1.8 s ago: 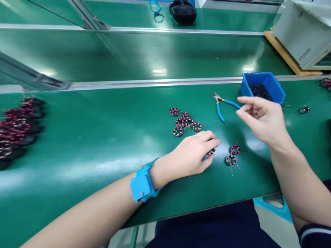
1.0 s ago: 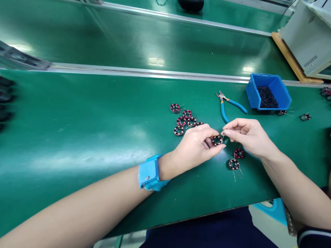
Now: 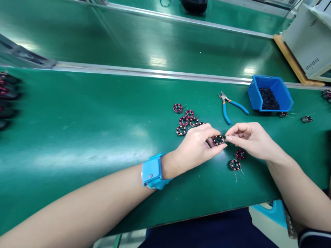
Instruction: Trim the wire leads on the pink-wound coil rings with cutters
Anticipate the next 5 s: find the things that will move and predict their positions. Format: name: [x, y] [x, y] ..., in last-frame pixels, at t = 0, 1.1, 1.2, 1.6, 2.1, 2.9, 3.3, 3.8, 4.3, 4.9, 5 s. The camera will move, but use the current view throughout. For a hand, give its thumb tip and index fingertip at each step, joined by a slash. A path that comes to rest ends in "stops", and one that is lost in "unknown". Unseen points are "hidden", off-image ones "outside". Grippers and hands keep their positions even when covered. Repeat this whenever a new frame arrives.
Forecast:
black coil ring with copper winding: [218, 140] [220, 145] [220, 145] [220, 146] [220, 147] [194, 125] stops
pink-wound coil ring: [241, 154] [241, 154] [241, 154] [241, 154] [241, 154] [241, 154] [234, 156] [224, 138] [219, 132] stops
left hand: [225, 146]/[222, 139] [223, 148]/[217, 146] [223, 148]/[217, 147] [222, 150]/[217, 146] [221, 149]/[215, 148] [230, 154]/[251, 136] [229, 160]/[242, 154] [227, 144]/[222, 139] [225, 138]/[221, 132] stops
right hand: [225, 139]/[226, 141] [227, 143]/[224, 148] [227, 143]/[223, 148] [227, 146]/[222, 149] [225, 145]/[221, 151] [257, 103]/[256, 112] [260, 103]/[256, 99] [253, 107]/[255, 107] [229, 125]/[233, 124] stops

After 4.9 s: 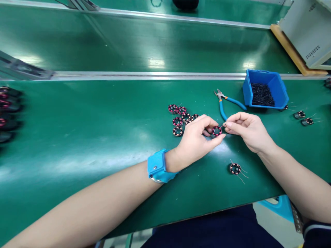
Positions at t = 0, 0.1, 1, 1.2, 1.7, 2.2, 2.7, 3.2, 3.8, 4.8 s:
pink-wound coil ring: [217, 131] [217, 131] [217, 131] [217, 132] [218, 133] [218, 134] [219, 136] [219, 135] [219, 135] [204, 123]
black coil ring with copper winding: [235, 169] [235, 169] [235, 169] [235, 169] [235, 169] [235, 169] [235, 169] [235, 169] [235, 169] [226, 159]
left hand: [223, 136]/[219, 131] [223, 136]/[219, 131] [223, 136]/[218, 131] [223, 137]/[219, 131] [223, 137]/[220, 132] [224, 138]/[220, 133] [225, 139]/[223, 134] [224, 139]/[220, 135] [224, 140]/[221, 137] [233, 165]/[234, 155]
right hand: [223, 125]/[229, 124] [224, 124]/[229, 123] [223, 125]/[228, 124] [223, 127]/[228, 125] [223, 127]/[227, 123] [224, 132]/[223, 125] [226, 132]/[227, 139] [230, 134]/[228, 138] [227, 135]/[220, 139] [253, 99]/[253, 99]

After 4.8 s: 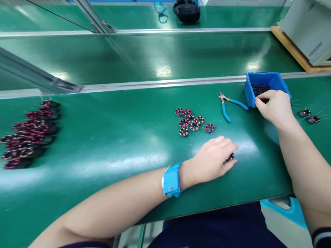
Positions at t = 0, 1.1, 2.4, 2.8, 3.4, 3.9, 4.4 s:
black coil ring with copper winding: [230, 157] [224, 147] [216, 144] stops
left hand: [237, 163]/[237, 153] [229, 164]/[237, 131] [220, 148]/[224, 147] stops
right hand: [255, 99]/[255, 99] [261, 97]/[259, 98] [232, 141]/[231, 145] stops

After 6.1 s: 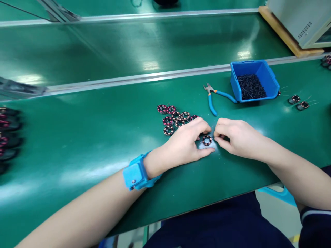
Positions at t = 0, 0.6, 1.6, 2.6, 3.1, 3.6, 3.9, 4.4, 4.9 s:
black coil ring with copper winding: [207, 141] [206, 140] [214, 142] [194, 117] [191, 120] [188, 123] [188, 123] [188, 123] hidden
black coil ring with copper winding: hidden hidden hidden hidden [277, 104] [214, 139] [214, 139] [214, 141] [206, 131]
black coil ring with copper winding: hidden hidden hidden hidden [282, 106] [231, 134] stops
pink-wound coil ring: hidden [308, 107] [308, 107] [308, 107] [290, 108] [239, 128] stops
left hand: [212, 147]/[211, 138] [210, 142]/[209, 139] [212, 145]/[212, 145] [203, 129]/[202, 122] [215, 145]/[217, 134] [219, 146]/[220, 119] [220, 144]/[218, 117] [212, 144]/[222, 136] [215, 138]/[209, 131]
right hand: [218, 137]/[218, 142] [216, 136]/[215, 141] [216, 142]/[218, 146] [307, 80]/[306, 80] [270, 108]/[269, 105] [252, 88]/[249, 82] [248, 90]/[245, 90] [234, 108]/[230, 110] [224, 125]/[221, 130]

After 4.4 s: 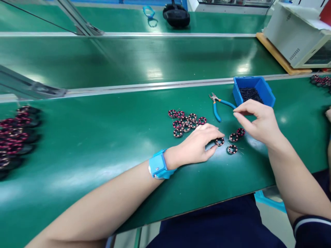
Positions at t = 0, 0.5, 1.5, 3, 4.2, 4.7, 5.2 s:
black coil ring with copper winding: [219, 141] [214, 132] [214, 133] [214, 135] stops
left hand: [215, 146]/[225, 139] [219, 140]/[214, 134] [217, 139]/[214, 135] [217, 140]/[214, 137] [218, 141]/[215, 137] [220, 140]/[217, 134] [221, 141]/[219, 136]
right hand: [237, 114]/[233, 116] [228, 129]/[225, 133] [226, 128]/[223, 134] [228, 129]/[226, 135] [227, 130]/[225, 137] [229, 132]/[224, 134] [223, 131]/[221, 136]

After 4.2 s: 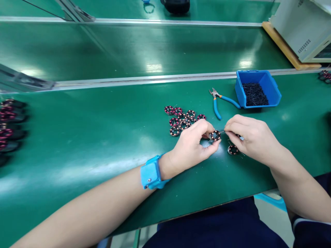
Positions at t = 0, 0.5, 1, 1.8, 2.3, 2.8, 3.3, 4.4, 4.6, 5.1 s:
black coil ring with copper winding: [216, 136] [216, 134] [217, 134] [206, 127] [197, 126] stops
black coil ring with copper winding: [234, 138] [234, 138] [234, 138] [234, 138] [239, 139] [226, 142] [213, 146] [210, 140] [211, 140] [211, 142]
left hand: [218, 141]/[215, 138] [220, 141]/[218, 135] [221, 143]/[219, 137] [210, 132]/[208, 127] [233, 145]/[244, 132] [216, 157]/[240, 139] [219, 149]/[217, 143] [219, 146]/[215, 140] [219, 146]/[215, 139] [219, 149]/[217, 144]
right hand: [229, 130]/[226, 138] [231, 133]/[226, 135] [225, 132]/[222, 137] [253, 103]/[252, 94] [250, 96]/[246, 96] [257, 93]/[254, 86] [228, 123]/[227, 120] [213, 134]/[216, 131] [220, 133]/[214, 129] [220, 137]/[216, 143]

